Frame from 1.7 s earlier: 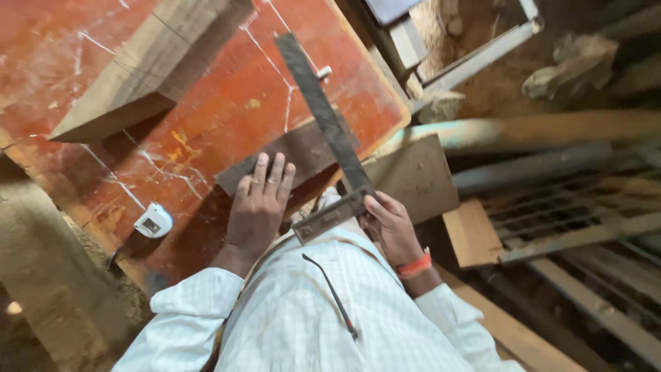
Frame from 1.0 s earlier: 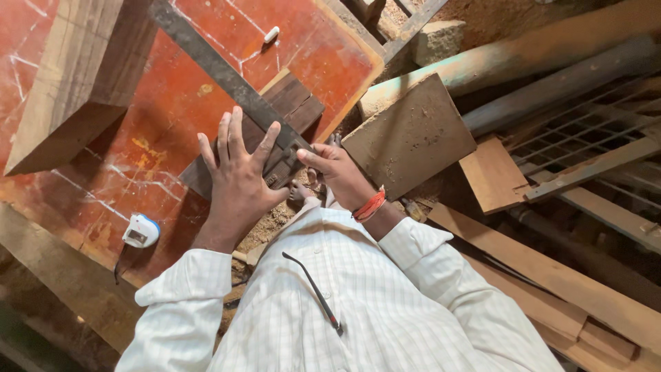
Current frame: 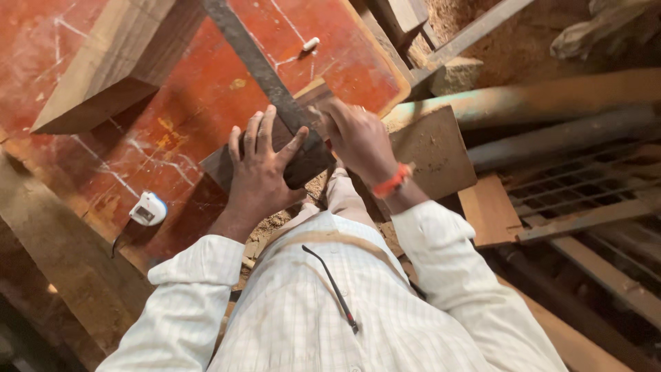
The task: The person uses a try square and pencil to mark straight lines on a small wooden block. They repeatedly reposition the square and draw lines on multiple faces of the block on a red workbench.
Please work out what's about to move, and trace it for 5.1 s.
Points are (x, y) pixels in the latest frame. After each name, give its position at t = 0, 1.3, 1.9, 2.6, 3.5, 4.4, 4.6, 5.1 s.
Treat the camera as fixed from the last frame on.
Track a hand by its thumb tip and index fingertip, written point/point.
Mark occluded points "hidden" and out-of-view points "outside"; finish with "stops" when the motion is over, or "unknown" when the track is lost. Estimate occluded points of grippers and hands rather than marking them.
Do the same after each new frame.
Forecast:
metal try square: (271, 85) (350, 100) (454, 115) (269, 101) (275, 95) (268, 90) (271, 93) (280, 106)
small dark wooden block: (271, 143) (293, 139) (300, 155) (284, 138) (284, 137) (277, 142) (281, 139) (290, 144)
short pencil: (314, 112) hidden hidden hidden (326, 151) hidden hidden hidden
left hand: (307, 196)/(307, 130) (301, 176)/(267, 112) (284, 190)/(275, 131) (310, 207)/(305, 148) (309, 199)/(305, 144) (294, 211)/(304, 146) (299, 213)/(305, 144) (307, 194)/(299, 143)
right hand: (323, 119)/(320, 110) (383, 164)/(375, 161) (456, 177)/(450, 180) (317, 173)/(311, 177) (335, 162)/(333, 151) (318, 134)/(319, 133) (357, 196)/(350, 194) (324, 170)/(316, 167)

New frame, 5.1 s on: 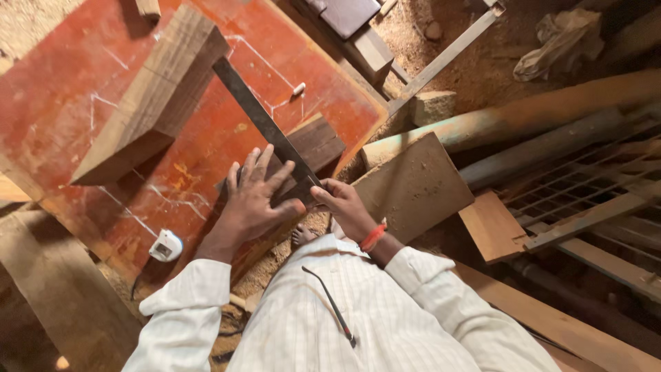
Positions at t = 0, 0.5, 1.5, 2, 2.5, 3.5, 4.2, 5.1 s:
metal try square: (273, 133) (457, 133) (397, 121) (293, 150) (236, 179) stops
small dark wooden block: (283, 165) (293, 165) (233, 183) (232, 189) (227, 177) (218, 188) stops
left hand: (301, 210)/(291, 164) (283, 188)/(272, 153) (249, 227)/(191, 188) (231, 224)/(185, 164) (251, 184)/(195, 144) (250, 189)/(197, 141) (253, 189)/(202, 140) (256, 189)/(203, 141)
right hand: (316, 188)/(309, 187) (456, 195)/(446, 193) (416, 194)/(406, 192) (356, 203)/(344, 201) (306, 219)/(297, 226) (301, 231)/(292, 236) (301, 229)/(293, 234) (304, 232)/(299, 238)

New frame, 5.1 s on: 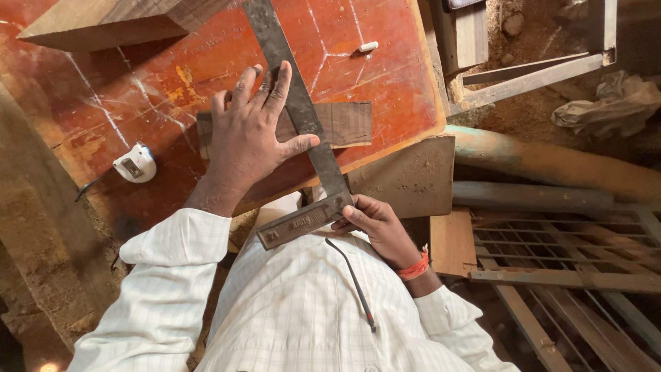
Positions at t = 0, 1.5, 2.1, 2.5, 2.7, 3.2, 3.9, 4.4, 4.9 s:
metal try square: (306, 122) (300, 117) (300, 119) (298, 118) (296, 117) (299, 117) (391, 112) (580, 120) (513, 96)
small dark wooden block: (284, 129) (279, 128) (278, 129) (277, 130) (275, 130) (277, 129) (290, 130) (288, 130) (263, 134)
short pencil: hidden (331, 149) (330, 148) (309, 104) hidden hidden hidden hidden hidden
left hand: (320, 145)/(286, 65) (315, 142)/(279, 64) (315, 143)/(277, 64) (314, 147)/(275, 65) (311, 144)/(274, 62) (314, 143)/(278, 64) (320, 158)/(274, 74) (310, 144)/(340, 125) (296, 152)/(212, 96)
right hand: (349, 208)/(338, 211) (340, 158)/(337, 147) (334, 157)/(334, 147) (314, 114)/(315, 103) (323, 143)/(322, 129) (338, 160)/(334, 149) (400, 189)/(395, 180) (518, 186)/(515, 173) (478, 167)/(469, 156)

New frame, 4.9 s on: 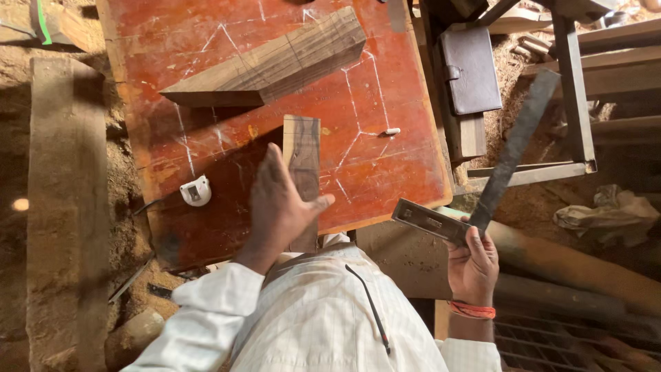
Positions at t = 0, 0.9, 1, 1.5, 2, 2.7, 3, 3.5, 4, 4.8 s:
metal try square: (502, 176) (339, 163) (341, 165) (342, 165) (342, 164) (344, 164) (342, 163) (342, 162) (339, 161) (336, 160)
small dark wooden block: (302, 180) (319, 183) (318, 184) (318, 182) (319, 182) (319, 182) (318, 181) (317, 182) (314, 182) (311, 182)
left hand: (325, 199)/(271, 147) (348, 173)/(338, 117) (345, 170)/(336, 119) (346, 171)/(333, 122) (347, 172)/(335, 122) (347, 172)/(335, 122) (346, 171)/(333, 122) stops
right hand: (476, 230)/(468, 221) (342, 229)/(332, 226) (345, 231)/(337, 229) (348, 231)/(341, 231) (348, 231)/(340, 229) (347, 231)/(339, 230) (347, 232)/(339, 228) (381, 219)/(375, 204) (364, 183)/(363, 175) (351, 157)/(353, 154)

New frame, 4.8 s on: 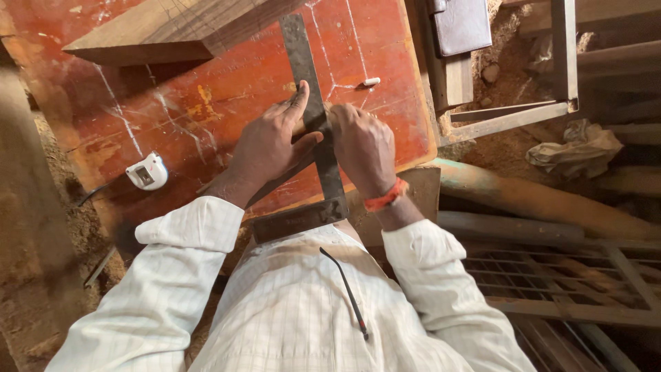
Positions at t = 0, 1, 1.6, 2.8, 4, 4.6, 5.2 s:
metal try square: (316, 124) (320, 128) (521, 156) (302, 127) (325, 141) (331, 136) (332, 137)
small dark wooden block: (289, 153) (291, 154) (298, 157) (274, 164) (282, 173) (286, 162) (286, 164)
short pencil: hidden (357, 173) hidden hidden hidden (351, 155) (351, 157)
left hand: (323, 139)/(302, 79) (325, 135)/(305, 77) (285, 200)/(265, 139) (312, 219)/(328, 163) (308, 218)/(335, 177) (316, 201)/(339, 171) (315, 198)/(341, 175)
right hand: (333, 120)/(335, 116) (351, 195)/(343, 180) (486, 217)/(486, 209) (333, 192)/(323, 191) (395, 165)/(397, 154) (353, 167)/(355, 151) (350, 165)/(354, 150)

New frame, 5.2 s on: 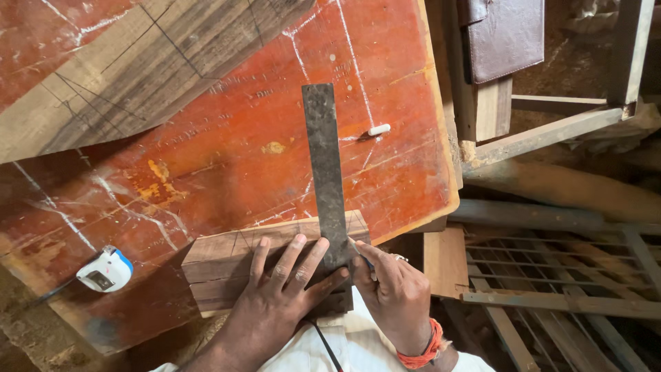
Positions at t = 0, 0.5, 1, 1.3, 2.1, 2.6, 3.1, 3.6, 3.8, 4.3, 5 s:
metal try square: (330, 207) (329, 206) (329, 202) (329, 199) (347, 223) (377, 262) (423, 270) (493, 282) (472, 271) (414, 248) (352, 203)
small dark wooden block: (277, 263) (275, 262) (273, 259) (277, 256) (291, 269) (295, 272) (295, 272) (302, 245) (302, 229) (313, 264) (284, 284)
short pencil: (357, 249) (356, 247) (352, 239) (356, 251) (382, 294) (396, 317) hidden hidden hidden hidden hidden
left hand: (317, 297)/(346, 269) (318, 295)/(343, 266) (320, 302)/(346, 260) (317, 302)/(342, 259) (337, 316)/(365, 271) (346, 330)/(370, 305) (352, 348)/(366, 314) (296, 261)/(292, 202) (292, 242)/(293, 203) (302, 256)/(290, 216) (205, 323)/(204, 305)
right hand: (357, 259)/(362, 243) (356, 259)/(361, 243) (360, 259)/(363, 241) (361, 268)/(363, 253) (370, 259)/(377, 249) (395, 329)/(386, 319) (414, 330)/(407, 316) (470, 334)/(461, 321) (461, 324)/(452, 313) (419, 304)/(404, 292) (368, 265)/(353, 255)

